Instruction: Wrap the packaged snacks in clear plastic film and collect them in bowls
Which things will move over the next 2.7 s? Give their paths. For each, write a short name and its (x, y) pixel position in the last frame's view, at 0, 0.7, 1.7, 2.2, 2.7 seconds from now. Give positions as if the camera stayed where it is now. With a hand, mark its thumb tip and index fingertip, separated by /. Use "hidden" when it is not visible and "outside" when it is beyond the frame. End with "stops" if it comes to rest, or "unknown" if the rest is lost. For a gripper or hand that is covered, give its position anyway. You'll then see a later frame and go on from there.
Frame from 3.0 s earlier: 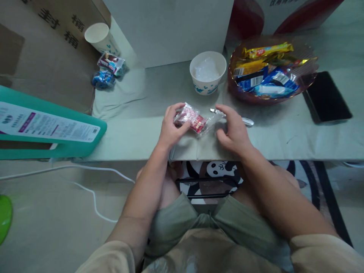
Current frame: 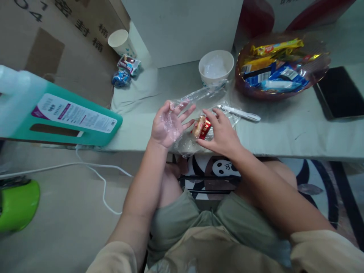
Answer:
clear plastic film: (193, 121) (185, 125) (198, 122) (203, 122) (189, 129)
red snack packet: (206, 128) (201, 132) (272, 67) stops
tan snack in clear wrapper: (198, 127) (205, 132) (325, 46) (291, 68) (291, 68)
left hand: (170, 100)/(172, 113) (157, 97)/(157, 104) (165, 93)/(165, 101) (169, 94)/(168, 101) (168, 106)/(165, 113)
right hand: (196, 140)/(201, 111) (205, 133)/(203, 123) (291, 66)/(329, 30) (296, 84)/(324, 40) (204, 120)/(214, 86)

